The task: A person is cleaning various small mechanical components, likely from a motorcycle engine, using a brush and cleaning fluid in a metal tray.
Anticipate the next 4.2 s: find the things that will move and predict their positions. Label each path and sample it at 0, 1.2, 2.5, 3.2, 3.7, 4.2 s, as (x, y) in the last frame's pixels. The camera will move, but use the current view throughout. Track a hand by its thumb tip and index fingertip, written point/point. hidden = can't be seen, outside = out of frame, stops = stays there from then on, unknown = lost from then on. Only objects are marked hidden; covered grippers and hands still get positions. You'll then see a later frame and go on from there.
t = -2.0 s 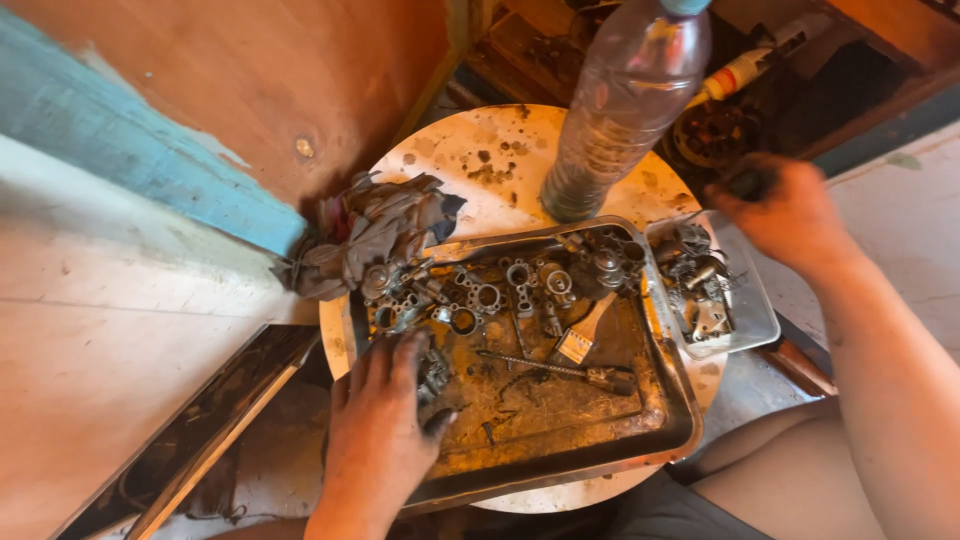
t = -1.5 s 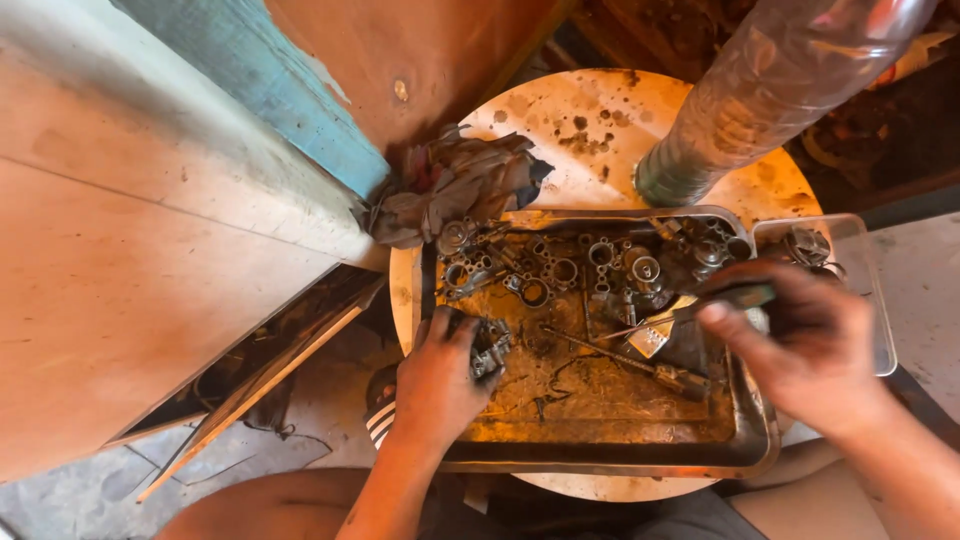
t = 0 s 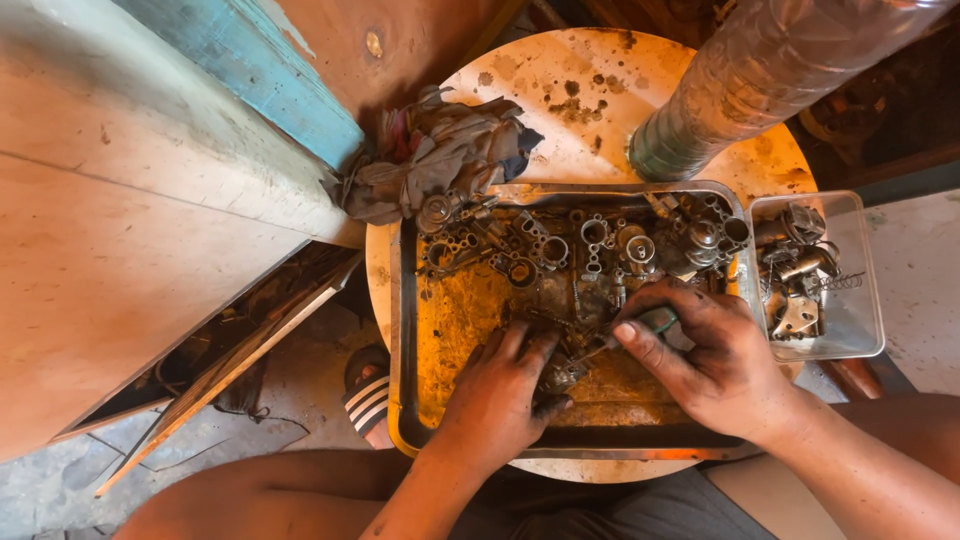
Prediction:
small teal-handled screwdriver: (630, 332) (650, 331) (641, 340) (632, 356) (609, 358) (605, 340)
left hand: (571, 404)/(555, 330) (579, 403)/(551, 328) (575, 381)/(545, 338) (580, 383)/(547, 334) (578, 389)/(545, 336) (581, 394)/(546, 346)
right hand: (622, 331)/(623, 319) (646, 334)/(641, 335) (650, 357)/(636, 330) (636, 367)/(629, 355) (611, 374)/(611, 358) (605, 349)/(610, 361)

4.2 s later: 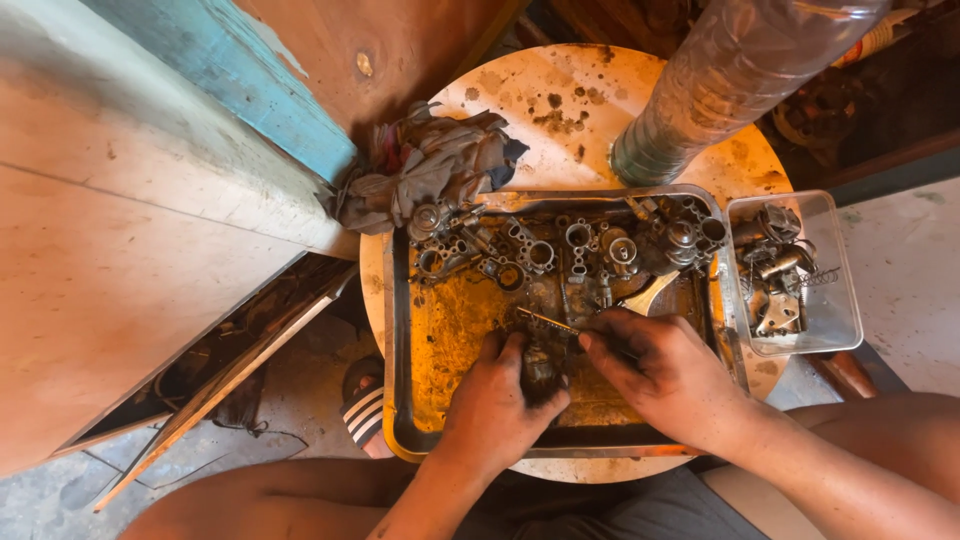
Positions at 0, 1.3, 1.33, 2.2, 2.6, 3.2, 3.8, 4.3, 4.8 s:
greasy metal carburetor body: (540, 369) (532, 351) (535, 350) (562, 363) (556, 378) (563, 384) (561, 384) (547, 381) (547, 382)
small teal-handled screwdriver: (585, 333) (604, 360) (602, 361) (614, 340) (618, 337) (623, 323) (604, 352) (593, 349) (593, 357)
left hand: (567, 389)/(532, 344) (582, 388)/(531, 325) (585, 388)/(532, 323) (578, 393)/(533, 334) (553, 396)/(546, 337) (578, 406)/(563, 345) (576, 408)/(554, 352) (558, 416)/(516, 348) (524, 407)/(504, 343)
right hand: (585, 342)/(591, 354) (607, 375)/(598, 360) (607, 377)/(597, 360) (621, 350)/(625, 345) (625, 348)/(624, 338) (626, 349)/(624, 315) (598, 369)/(593, 335) (594, 368)/(588, 336) (593, 376)/(582, 345)

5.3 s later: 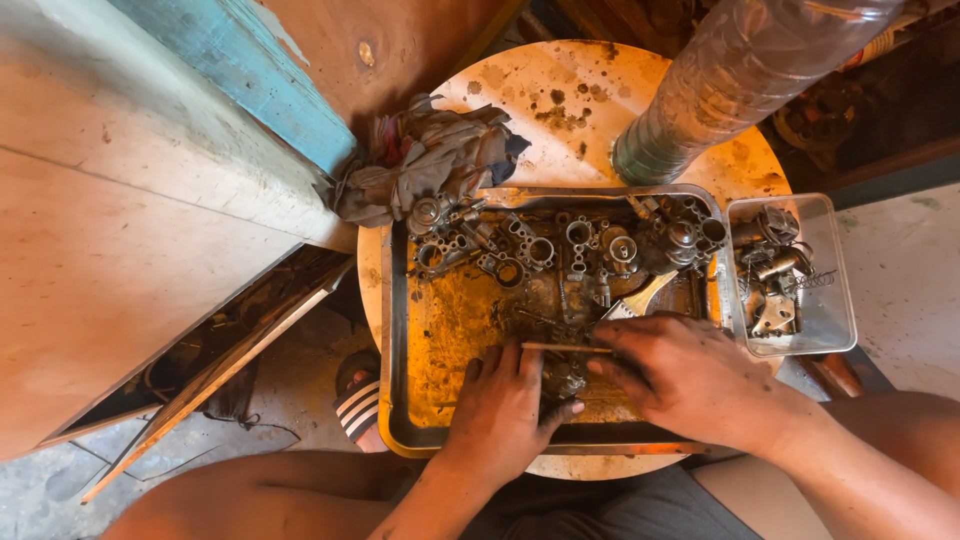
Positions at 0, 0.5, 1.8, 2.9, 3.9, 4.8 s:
small teal-handled screwdriver: (594, 349) (585, 356) (596, 339) (592, 346) (670, 324) (656, 316)
long metal screwdriver shaft: (578, 332) (578, 332) (578, 332) (578, 332) (578, 332) (491, 371)
left hand: (587, 406)/(540, 339) (584, 406)/(537, 341) (582, 405)/(533, 348) (583, 406)/(534, 349) (556, 435)/(534, 329) (517, 406)/(529, 413)
right hand: (595, 374)/(588, 339) (584, 370)/(583, 358) (586, 355)/(585, 342) (583, 362)/(592, 359) (662, 394)/(649, 338) (843, 375)/(815, 329)

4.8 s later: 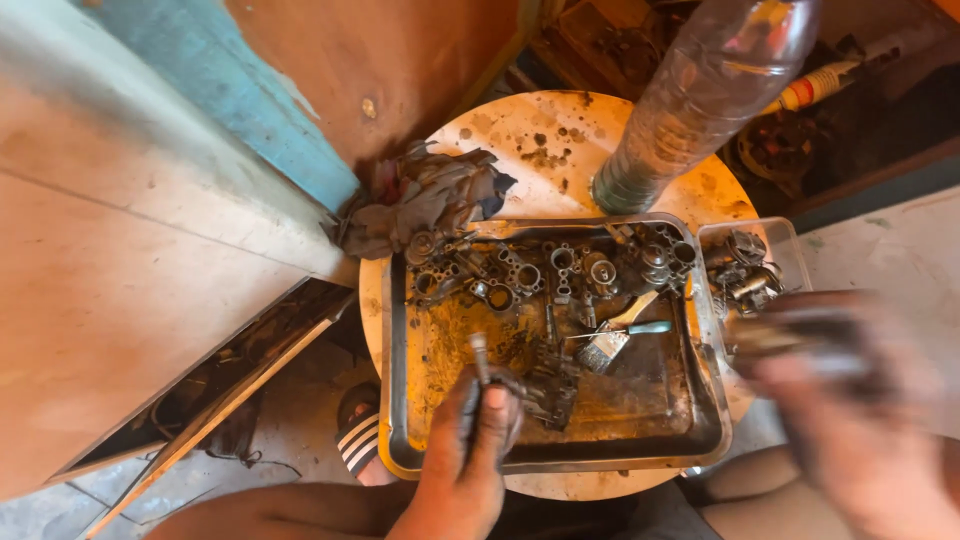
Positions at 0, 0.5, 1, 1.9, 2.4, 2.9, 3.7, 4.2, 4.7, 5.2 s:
large bulbous screwdriver handle: (802, 342) (577, 386) (570, 370) (609, 366) (605, 369) (721, 246) (644, 258) (639, 262) stops
long metal screwdriver shaft: (482, 368) (409, 344) (450, 347) (519, 350) (531, 315) (625, 321) (591, 346) (590, 349) (586, 351) (596, 349)
left hand: (504, 393)/(516, 405) (382, 340)/(420, 342) (454, 346)/(500, 350) (425, 262)/(423, 277) (464, 275)/(500, 265) (572, 345)/(577, 340) (551, 384)/(561, 365) (569, 386)/(565, 366) (554, 372)/(574, 341) (587, 374)/(597, 357)
right hand: (802, 367)/(776, 328) (567, 411)/(553, 369) (557, 394)/(540, 352) (587, 330)/(594, 366) (556, 376)/(538, 356) (694, 276)/(706, 216) (615, 303)/(648, 224) (620, 310)/(645, 234) (620, 307)/(639, 233) (625, 313)/(639, 240)

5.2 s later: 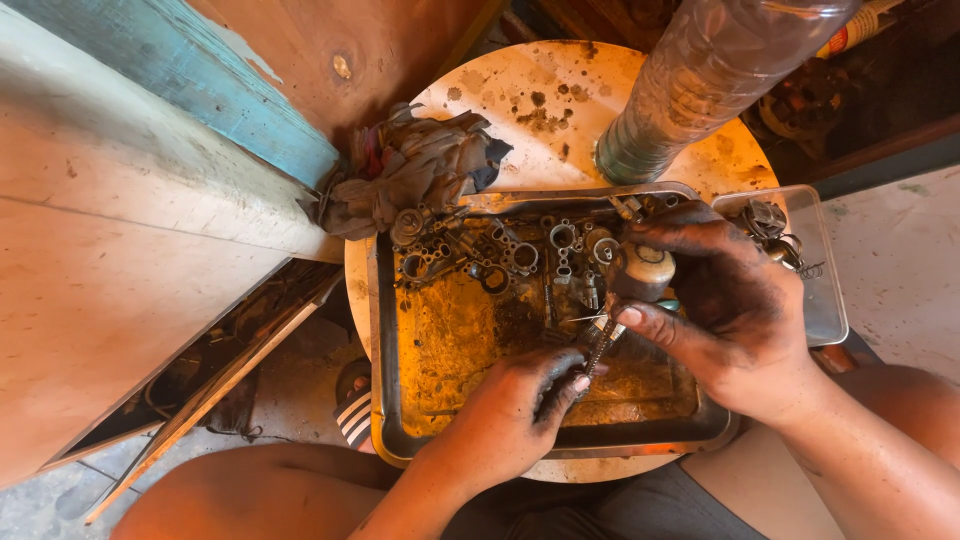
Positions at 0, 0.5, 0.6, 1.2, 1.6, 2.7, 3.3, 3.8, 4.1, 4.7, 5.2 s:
greasy metal carburetor body: (558, 390) (567, 396) (567, 397) (570, 401) (569, 403) (568, 408) (568, 405) (566, 403) (570, 408) stops
large bulbous screwdriver handle: (641, 273) (650, 293) (651, 299) (670, 298) (735, 328) (660, 330) (662, 316) (640, 324) (652, 324) (652, 334) (627, 312)
long metal screwdriver shaft: (597, 349) (601, 367) (602, 367) (611, 362) (627, 378) (608, 378) (607, 372) (601, 376) (606, 374) (607, 382) (597, 371)
left hand: (586, 384)/(597, 363) (585, 393)/(594, 380) (583, 396)/(598, 379) (580, 397)/(608, 385) (578, 403)/(616, 391) (586, 405)/(591, 387) (602, 402)/(595, 386) (607, 407)/(596, 379) (589, 404)/(608, 390) (603, 409)/(603, 388) (616, 406)/(603, 384)
right hand: (629, 323)/(647, 240) (669, 335)/(643, 259) (663, 349)/(649, 259) (665, 342)/(697, 273) (699, 332)/(704, 318) (673, 367)/(627, 297) (659, 347)/(658, 295) (649, 374)/(664, 300) (656, 376)/(664, 301) (663, 389)/(680, 324) (605, 371)/(663, 288)

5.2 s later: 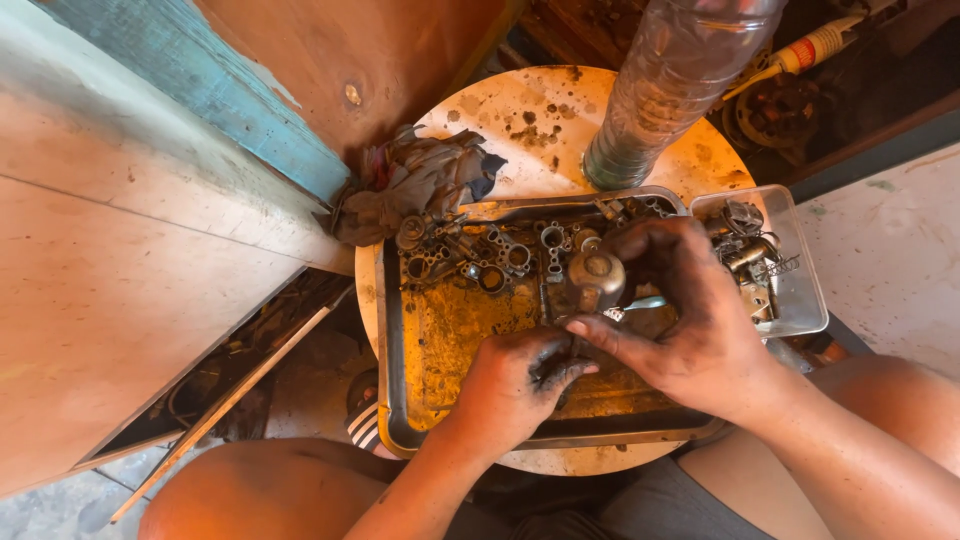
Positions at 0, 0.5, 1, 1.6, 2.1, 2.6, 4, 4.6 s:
large bulbous screwdriver handle: (594, 279) (610, 274) (635, 288) (626, 239) (614, 235) (605, 242) (607, 264) (606, 281)
long metal screwdriver shaft: (574, 339) (578, 336) (590, 343) (591, 320) (582, 330) (564, 331) (574, 346) (578, 348)
left hand: (596, 375)/(584, 356) (590, 373)/(596, 347) (591, 376)/(584, 349) (578, 363)/(589, 346) (535, 367)/(551, 350) (546, 389)/(540, 373) (575, 367)/(588, 350) (594, 380)/(578, 358)
right hand: (578, 333)/(622, 255) (584, 335)/(584, 291) (580, 346)/(575, 286) (611, 311)/(598, 254) (597, 305)/(610, 251) (579, 303)/(585, 250) (580, 329)/(589, 280) (585, 342)/(577, 311)

